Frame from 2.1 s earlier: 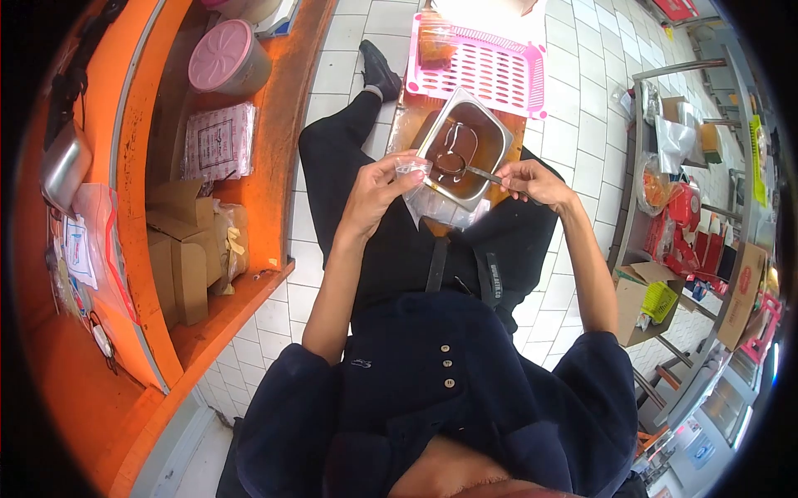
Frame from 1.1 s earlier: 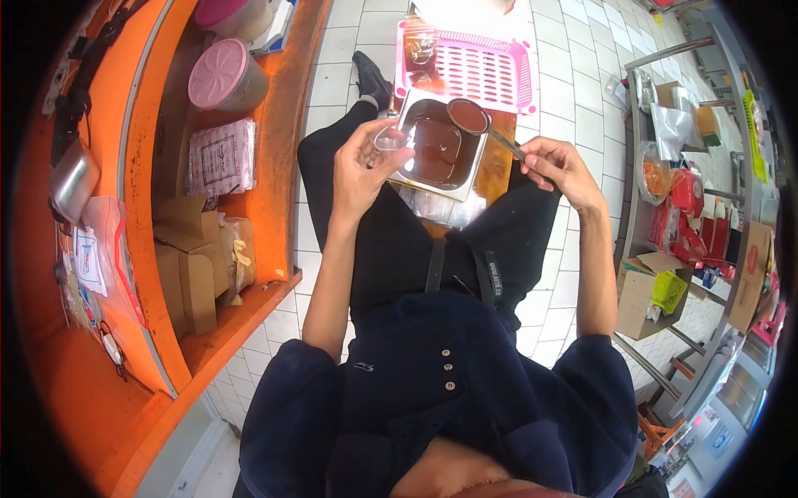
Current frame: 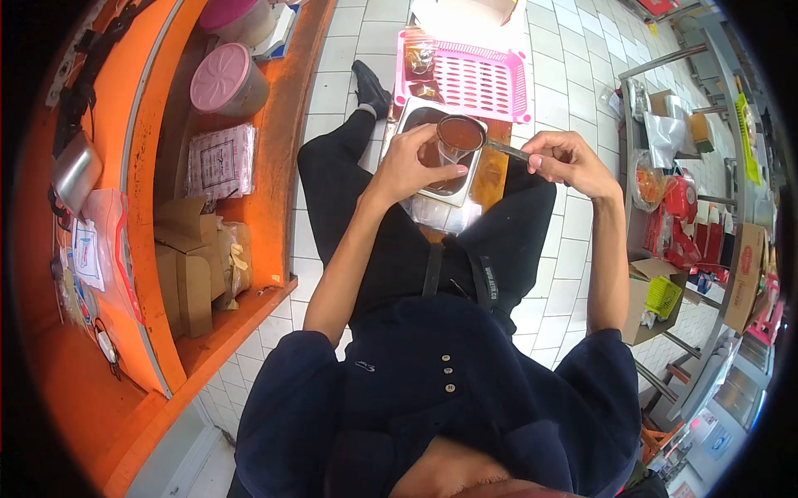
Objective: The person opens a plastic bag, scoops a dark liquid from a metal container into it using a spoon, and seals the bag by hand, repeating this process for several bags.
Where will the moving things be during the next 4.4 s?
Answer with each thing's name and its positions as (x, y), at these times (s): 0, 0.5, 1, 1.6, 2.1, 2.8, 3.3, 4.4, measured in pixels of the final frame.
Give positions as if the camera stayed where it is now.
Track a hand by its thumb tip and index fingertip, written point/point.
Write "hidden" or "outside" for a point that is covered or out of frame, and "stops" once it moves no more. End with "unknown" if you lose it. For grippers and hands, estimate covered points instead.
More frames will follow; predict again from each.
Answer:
small clear plastic bag: (450, 152) (451, 150) (453, 151) (454, 149) (453, 145) (420, 142) (422, 143) (420, 170)
left hand: (467, 174)/(450, 141) (465, 174)/(449, 138) (466, 173)/(456, 134) (461, 173)/(451, 129) (458, 172)/(445, 127) (428, 161)/(415, 124) (434, 157)/(409, 119) (428, 163)/(425, 157)
right hand: (532, 160)/(524, 159) (527, 163)/(518, 159) (528, 167)/(519, 160) (525, 169)/(516, 161) (527, 163)/(516, 153) (520, 156)/(514, 154) (428, 154)/(429, 143) (446, 162)/(448, 156)

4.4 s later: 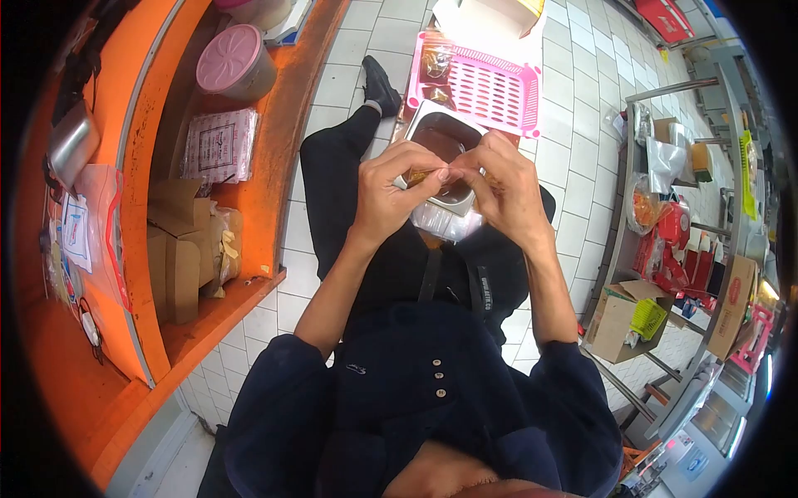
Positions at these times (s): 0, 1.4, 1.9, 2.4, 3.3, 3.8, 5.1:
small clear plastic bag: (430, 176) (438, 88) stops
small clear plastic bag: hidden hidden hidden (472, 221) (467, 256) (466, 250) (455, 245)
left hand: (444, 171)/(441, 165) (385, 166)/(386, 169) (397, 185)/(397, 190) (445, 219)/(442, 222) (472, 236)/(470, 225) (472, 250)/(461, 243) (462, 227)/(458, 223)
right hand: (462, 173)/(465, 167) (470, 101)/(465, 95) (470, 226)/(480, 208) (479, 219)/(483, 202) (478, 244)/(480, 239) (475, 249)/(478, 245) (467, 252)/(470, 250)

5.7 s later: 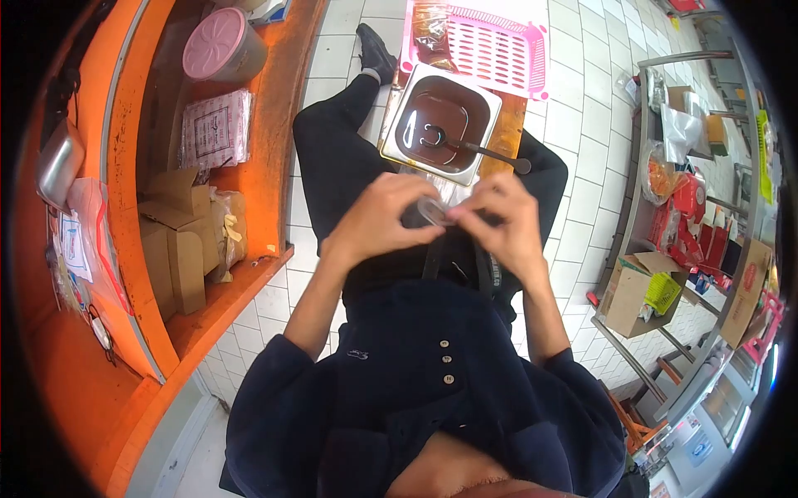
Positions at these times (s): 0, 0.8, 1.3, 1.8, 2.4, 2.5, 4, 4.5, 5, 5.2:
metal ladle spoon: (473, 148) (451, 151) (451, 152) (472, 134) (452, 158) (467, 154) (472, 138) (485, 140) (473, 160) (479, 157)
square metal container: (441, 124) (441, 124) (441, 124) (441, 124) (441, 124) (441, 124) (441, 124) (458, 122) (460, 135) (458, 132)
small clear plastic bag: (433, 213) (376, 175) (377, 180) (377, 182) (376, 181) (376, 181) (380, 177) (398, 169) stops
left hand: (435, 234)/(437, 196) (371, 155)/(386, 145) (374, 158)/(391, 149) (373, 160)/(391, 153) unknown
right hand: (457, 217)/(463, 202) (482, 158)/(464, 147) (478, 158)/(465, 153) (499, 146)/(487, 134) (487, 153)/(472, 146) (491, 156)/(474, 148) (507, 155)/(493, 142) (514, 151)/(505, 142) (507, 172)/(497, 168) (506, 167)/(499, 170)

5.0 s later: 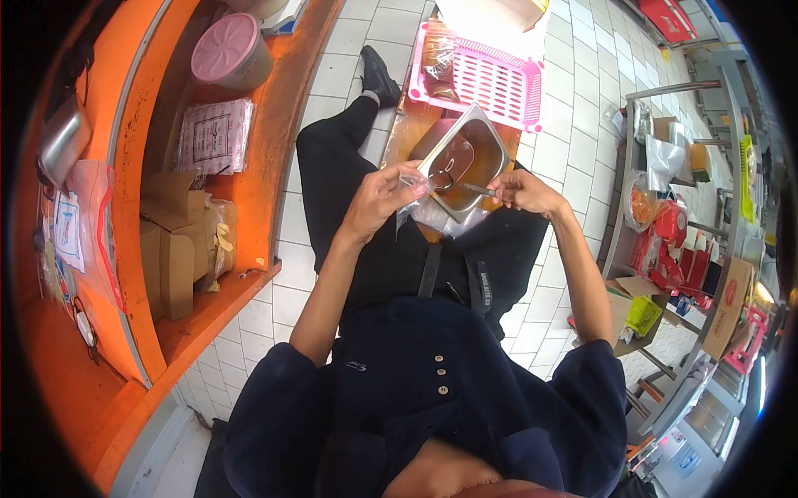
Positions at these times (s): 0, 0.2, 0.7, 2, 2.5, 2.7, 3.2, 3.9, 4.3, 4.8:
metal ladle spoon: (469, 187) (476, 184) (491, 166) (512, 156) (506, 162) (506, 162) (506, 174) (514, 170) (514, 167) (530, 139)
square metal container: (463, 162) (461, 160) (446, 150) stops
small clear plastic bag: (409, 197) (404, 194) (385, 188) (453, 156) (463, 158) (465, 158) (466, 158) (466, 155) (466, 154) (450, 145)
left hand: (421, 189)/(427, 181) (415, 184)/(422, 179) (399, 178)/(397, 165) (466, 180)/(451, 138) (474, 183)/(459, 134) (473, 182)/(459, 135) (475, 180)/(473, 138) (475, 177)/(475, 135) (473, 176)/(471, 132) (460, 168)/(455, 128)
right hand: (501, 199)/(491, 195) (501, 194)/(494, 197) (519, 186)/(511, 185) (551, 182)/(542, 179) (544, 183)/(534, 179) (543, 183)/(533, 180) (538, 189)/(529, 182) (540, 190)/(533, 179) (542, 185)/(535, 174) (557, 167)/(548, 164)

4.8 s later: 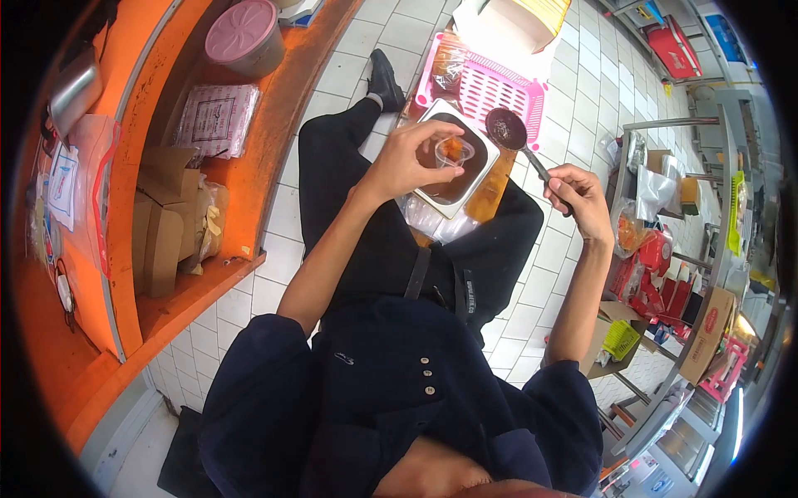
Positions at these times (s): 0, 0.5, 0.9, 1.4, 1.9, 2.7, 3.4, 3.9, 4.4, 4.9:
metal ladle spoon: (529, 153) (497, 149) (475, 146) stops
small clear plastic bag: (453, 151) (434, 146) (442, 141) (441, 162) (440, 165) (472, 67) (477, 80) (455, 75) (451, 81) (451, 81)
left hand: (460, 174)/(459, 135) (452, 158)/(443, 122) (447, 152)/(442, 127) (452, 159)/(453, 149) (454, 163)/(454, 156) (437, 63)/(444, 55) (449, 105)/(451, 105) (452, 59)/(451, 58) (387, 115)/(386, 129) (443, 203)/(439, 209)
right hand: (551, 182)/(543, 179) (477, 164)/(480, 154) (477, 150)/(476, 143) (463, 161)/(468, 153) (470, 163)/(474, 157) (504, 66)/(503, 62) (497, 76)/(495, 75) (498, 52)/(497, 43) (466, 226)/(473, 219) (472, 221)/(479, 212)

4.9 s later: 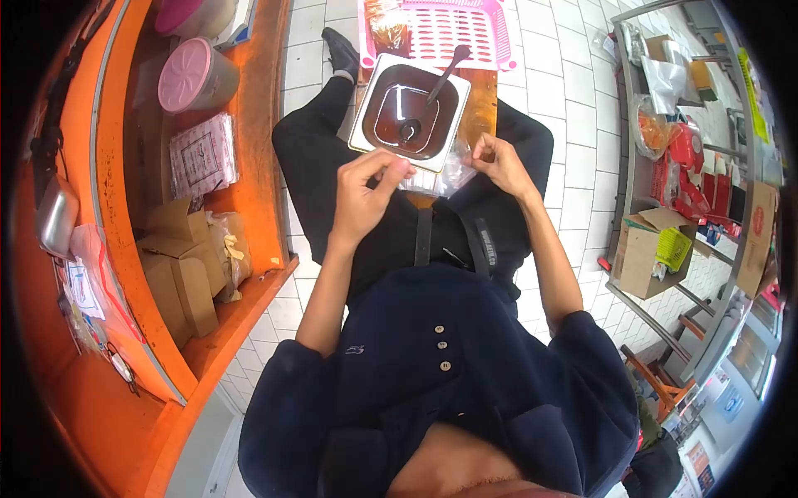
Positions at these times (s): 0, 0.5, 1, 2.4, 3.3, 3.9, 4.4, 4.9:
metal ladle spoon: (434, 93) (434, 93) (434, 93) (434, 93) (432, 109) (419, 136) (426, 129) (429, 107)
small clear plastic bag: (458, 168) (499, 148) (482, 158) (442, 192) (321, 178) (345, 165) (353, 166) (354, 167)
left hand: (409, 163)/(411, 170) (462, 188)/(459, 180) (454, 174)/(460, 174) (450, 177)/(453, 169) (322, 170)/(317, 149) (337, 147)/(349, 134) (337, 145)/(353, 134) (343, 147)/(356, 134)
right hand: (469, 166)/(473, 153) (496, 146)/(490, 149) (482, 157)/(482, 151) (467, 185)/(480, 194) (444, 89)/(449, 89) (449, 137)/(438, 135) (452, 128)/(449, 130) (448, 114)/(444, 111)

